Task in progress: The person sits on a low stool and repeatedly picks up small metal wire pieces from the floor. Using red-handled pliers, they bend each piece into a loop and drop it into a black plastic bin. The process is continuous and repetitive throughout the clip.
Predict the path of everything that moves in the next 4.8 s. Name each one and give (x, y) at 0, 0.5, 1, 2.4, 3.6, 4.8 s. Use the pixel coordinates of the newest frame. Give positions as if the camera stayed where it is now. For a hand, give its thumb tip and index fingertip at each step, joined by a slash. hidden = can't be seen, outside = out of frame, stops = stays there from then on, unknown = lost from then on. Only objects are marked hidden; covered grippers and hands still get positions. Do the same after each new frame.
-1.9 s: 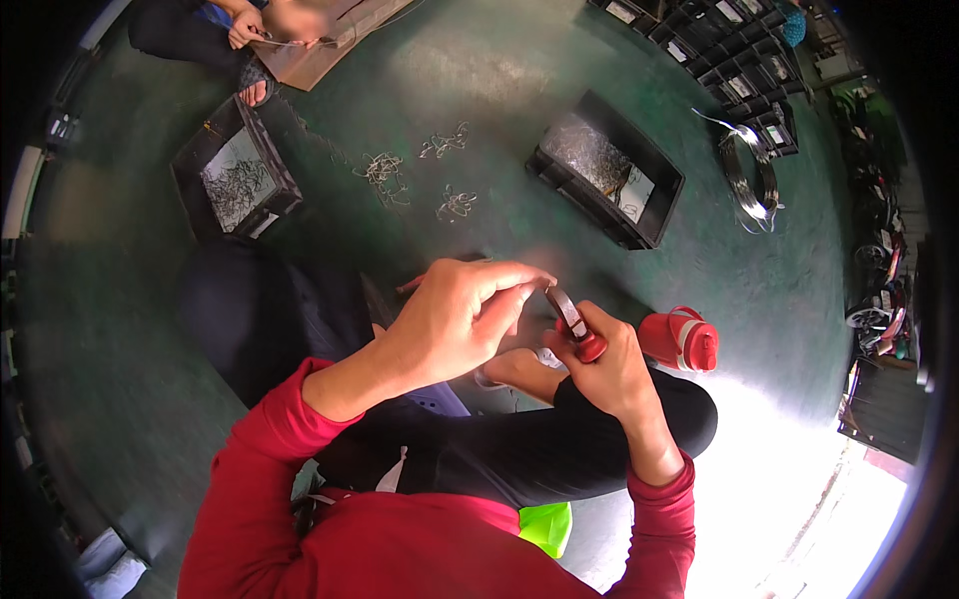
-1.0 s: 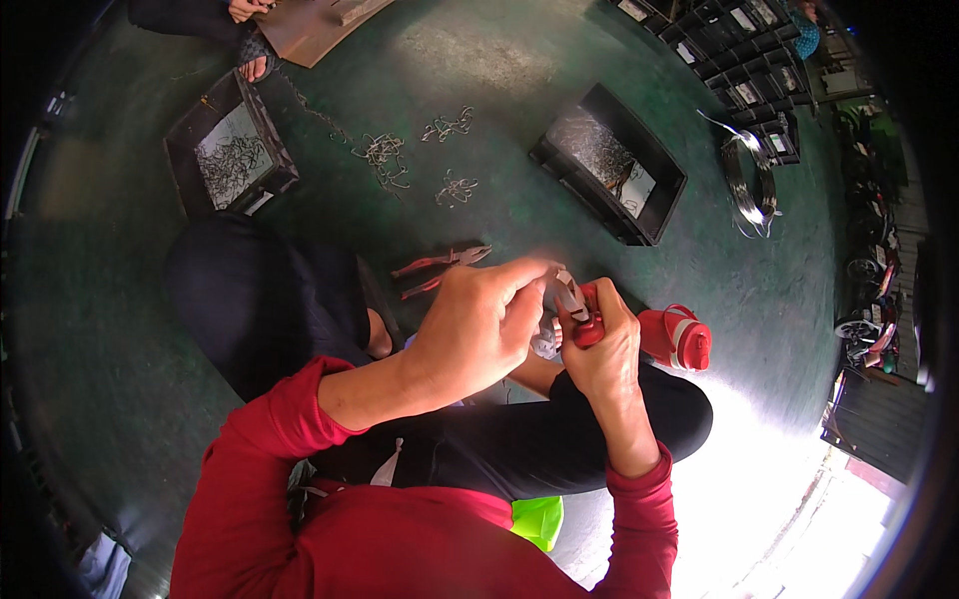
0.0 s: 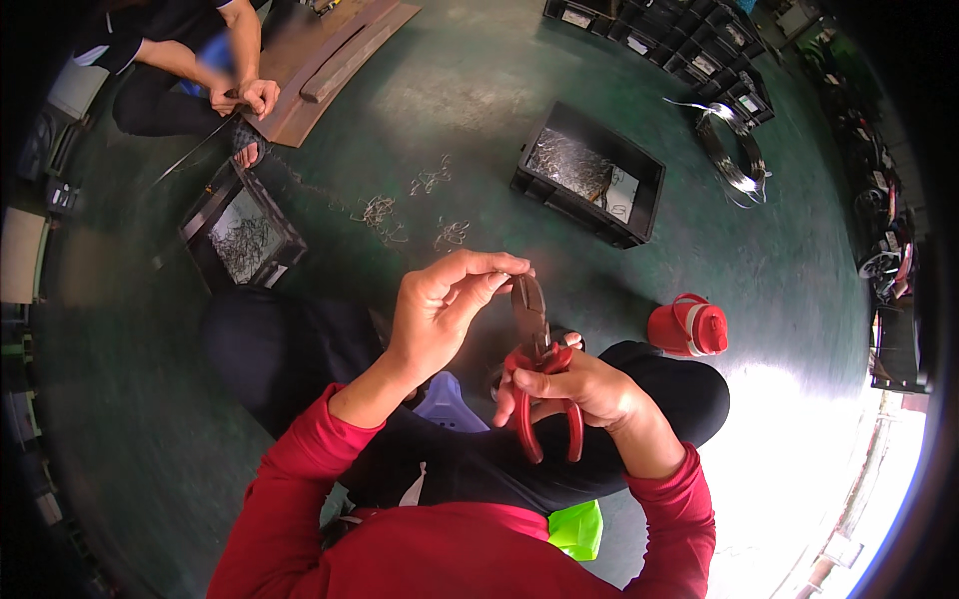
red-handled pliers: (538, 356) (564, 325) (562, 323) (568, 319) (604, 337) (578, 307)
small bent wire piece: hidden hidden hidden hidden (426, 241) (520, 260)
left hand: (496, 271)/(516, 256) (507, 290)/(525, 283) (502, 294)/(528, 285) (512, 300)/(547, 287) (425, 240)/(423, 237) (512, 255)/(532, 247)
right hand: (517, 370)/(501, 376) (547, 348)/(566, 336) (554, 329)/(573, 319) (558, 330)/(580, 322) (620, 349)/(618, 323) (562, 333)/(566, 326)

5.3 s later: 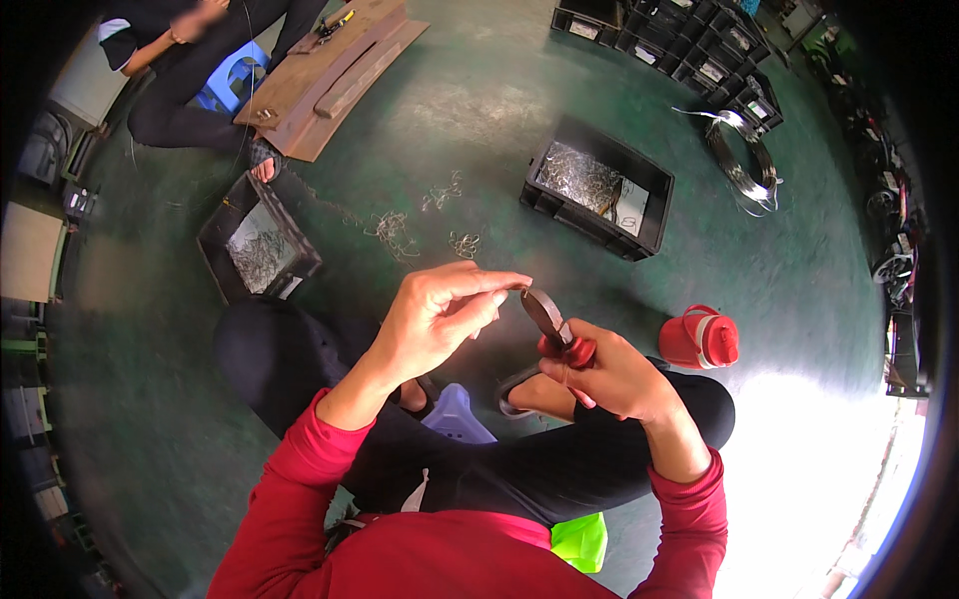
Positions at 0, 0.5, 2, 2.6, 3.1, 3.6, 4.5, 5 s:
red-handled pliers: (560, 335) (562, 341) (567, 337) (538, 379) (554, 349) (568, 339) (567, 344) (569, 350)
small bent wire piece: (511, 291) (512, 295) (534, 303) (491, 267) (504, 292) (517, 299) (518, 304) (517, 308)
left hand: (498, 298)/(524, 281) (500, 302)/(527, 293) (506, 314)/(533, 291) (485, 273)/(500, 275) (473, 267)/(503, 263) (505, 311)/(521, 300) (499, 307)/(525, 305) (495, 302)/(527, 291)
right hand: (542, 373)/(555, 359) (541, 373)/(553, 360) (541, 333)/(563, 334) (517, 393)/(503, 395) (530, 377)/(541, 373) (546, 363)/(564, 351) (559, 358)/(582, 345) (550, 371)/(560, 370)

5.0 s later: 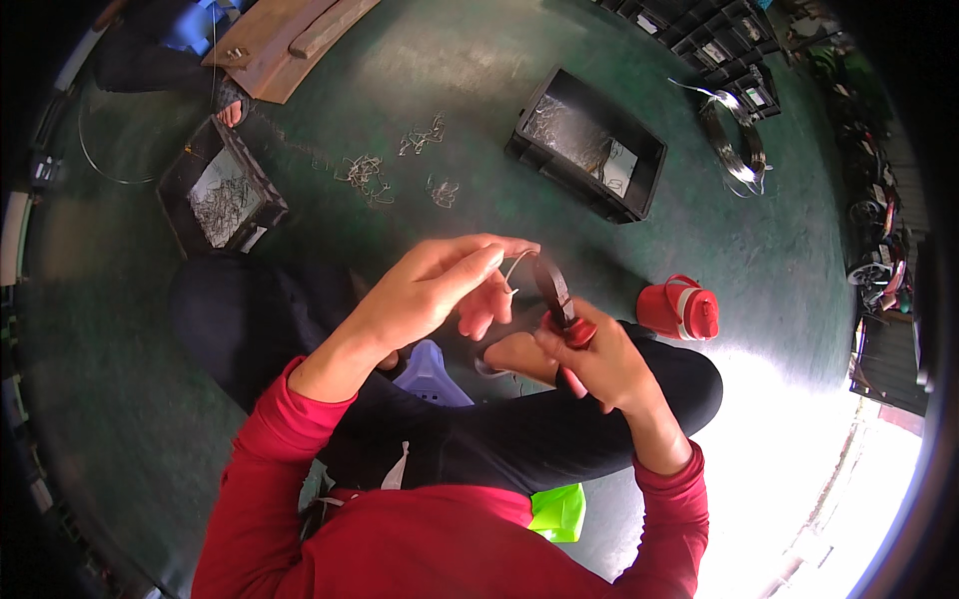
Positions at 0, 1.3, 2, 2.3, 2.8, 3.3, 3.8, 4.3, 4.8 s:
red-handled pliers: (565, 314) (565, 300) (567, 305) (575, 300) (562, 300) (566, 293) (562, 283) (538, 306) (544, 284)
small bent wire piece: (514, 267) (511, 248) (519, 253) (520, 255) (501, 254) (515, 257) (518, 245) (500, 207) (502, 211)
left hand: (494, 259)/(528, 249) (486, 237)/(503, 247) (497, 246)/(476, 308) (493, 244)/(472, 305) (480, 210)/(478, 265) (501, 252)/(504, 253) (510, 244)/(519, 236) (505, 207)/(514, 203) (491, 198)/(508, 186)
right hand: (544, 337)/(553, 335) (542, 326)/(562, 321) (567, 320)/(585, 302) (567, 330)/(592, 290) (552, 326)/(569, 314) (570, 309)/(584, 293) (557, 303)/(572, 288) (513, 319)/(513, 319) (522, 310)/(537, 307)

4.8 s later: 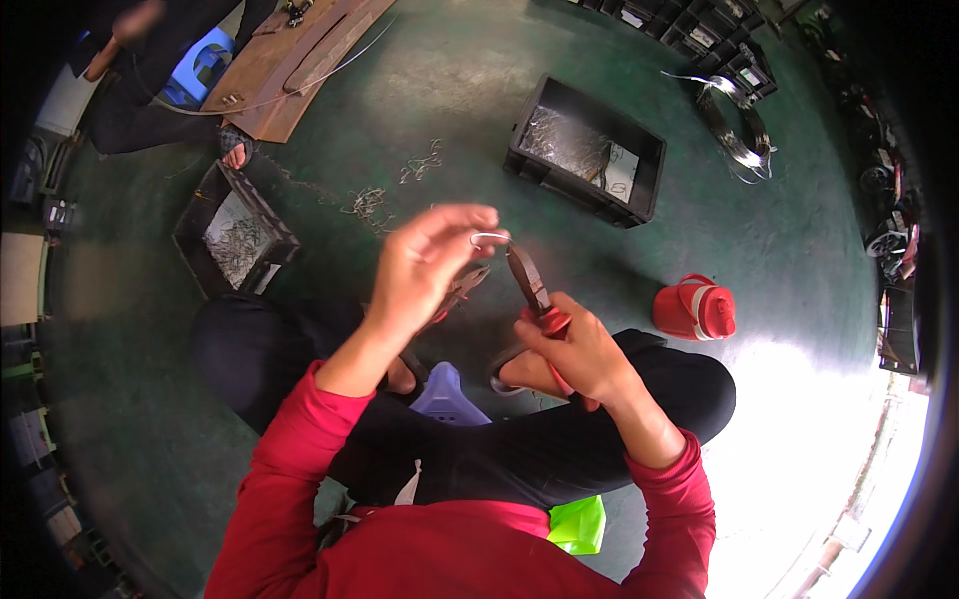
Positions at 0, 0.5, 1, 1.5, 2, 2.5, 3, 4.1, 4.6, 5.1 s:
red-handled pliers: (541, 302) (558, 306) (559, 304) (557, 304) (568, 302) (557, 312) (560, 311) (633, 307) (628, 328) (618, 328)
small bent wire piece: (489, 237) (507, 261) (519, 267) (521, 272) (531, 263) (516, 270) (525, 271) (507, 233) (468, 145) hidden
left hand: (472, 226)/(488, 212) (496, 264)/(522, 259) (500, 273)/(535, 268) (501, 279)/(534, 265) (506, 277)/(530, 257) (497, 274)/(531, 269) (501, 282)/(530, 270) (504, 231)/(502, 238) (470, 149)/(466, 145) (445, 223)/(444, 218)
right hand: (519, 331)/(537, 326) (535, 336)/(555, 321) (533, 338)/(550, 317) (529, 319)/(544, 307) (543, 308)/(565, 302) (534, 341)/(550, 336) (527, 329)/(547, 320) (634, 326)/(647, 304) (645, 344)/(650, 319) (632, 338)/(634, 317)

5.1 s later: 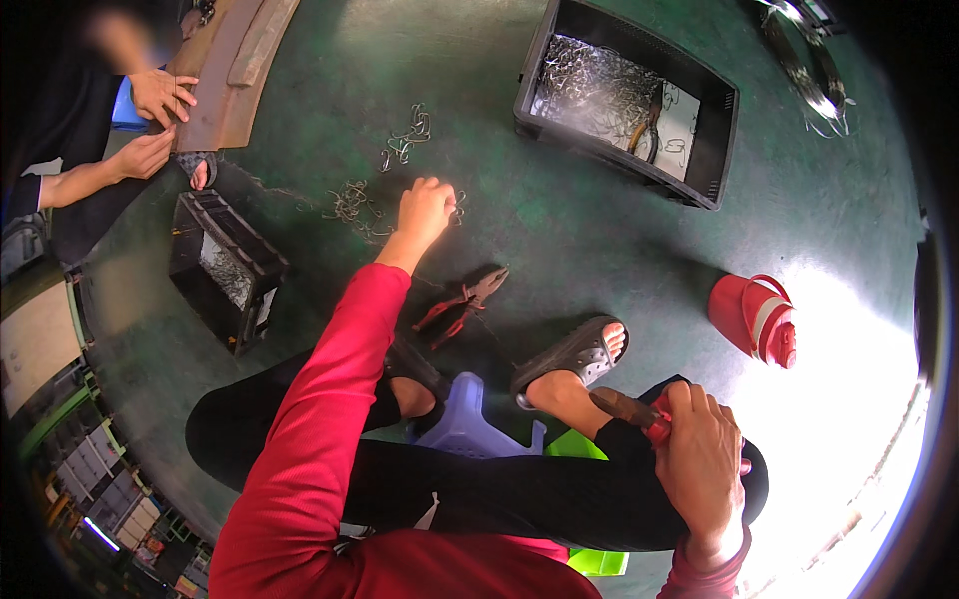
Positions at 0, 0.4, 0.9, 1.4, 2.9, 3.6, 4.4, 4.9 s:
red-handled pliers: (649, 418) (643, 425) (616, 412) (510, 511) (505, 537) (551, 507) (575, 456) (567, 441)
small bent wire piece: hidden (450, 184) (475, 242) (444, 468) (440, 496) (478, 450) (515, 437) (519, 426)
left hand: (451, 205)/(448, 200) (448, 184)/(443, 181) (457, 213)/(461, 205) (397, 483)/(387, 477) (407, 502)/(401, 501) (416, 505)/(459, 480) (473, 486)/(487, 470) (481, 485)/(495, 462)
right hand: (662, 431)/(671, 410) (660, 437)/(669, 417) (597, 446)/(616, 418) (478, 539)/(471, 512) (484, 564)/(468, 531) (519, 528)/(537, 506) (543, 463)/(561, 451) (539, 443)/(558, 435)

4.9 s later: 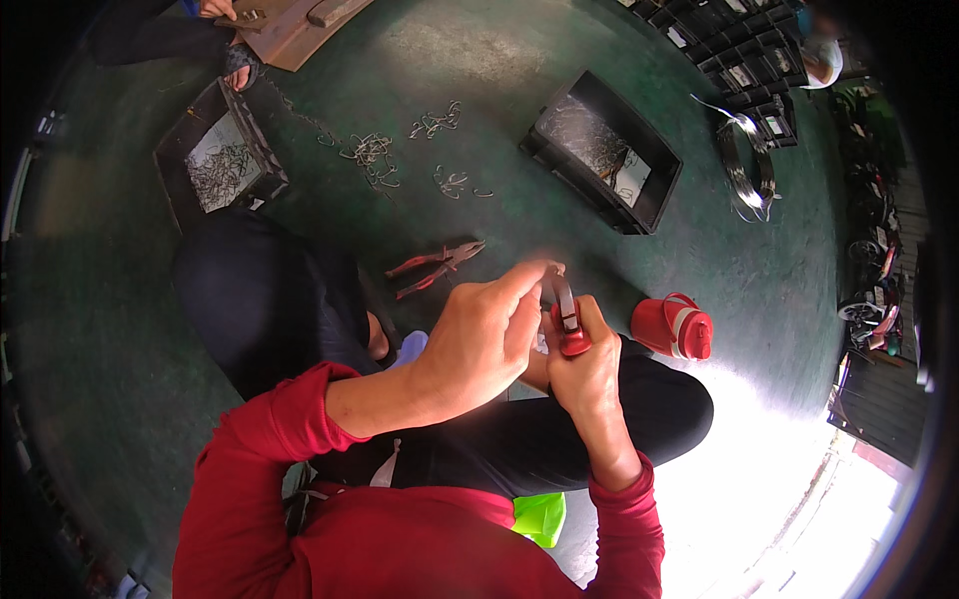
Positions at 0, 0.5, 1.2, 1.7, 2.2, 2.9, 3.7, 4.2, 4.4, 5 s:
red-handled pliers: (568, 319) (539, 361) (561, 334) (570, 331) (575, 319) (568, 317) (632, 295) (643, 316) (637, 312) (628, 294)
small bent wire piece: (551, 273) (529, 221) (521, 252) (546, 266) (543, 263) (547, 265) (568, 172) hidden hidden hidden
small bent wire piece: hidden hidden hidden hidden hidden hidden hidden hidden (478, 198) (569, 190)
left hand: (535, 296)/(552, 272) (517, 227)/(539, 228) (502, 198)/(532, 204) (528, 279)/(542, 265) (524, 272)/(547, 267) (534, 271)/(552, 264) (556, 187)/(550, 183) (476, 188)/(476, 185) (474, 202)/(472, 196) (572, 189)/(576, 188)
right hand: (543, 322)/(559, 316) (513, 382)/(498, 374) (532, 363)/(537, 354) (542, 352)/(548, 338) (553, 341)/(569, 330) (547, 326)/(567, 318) (622, 318)/(635, 301) (646, 332)/(654, 309) (640, 323)/(648, 305) (620, 316)/(632, 301)

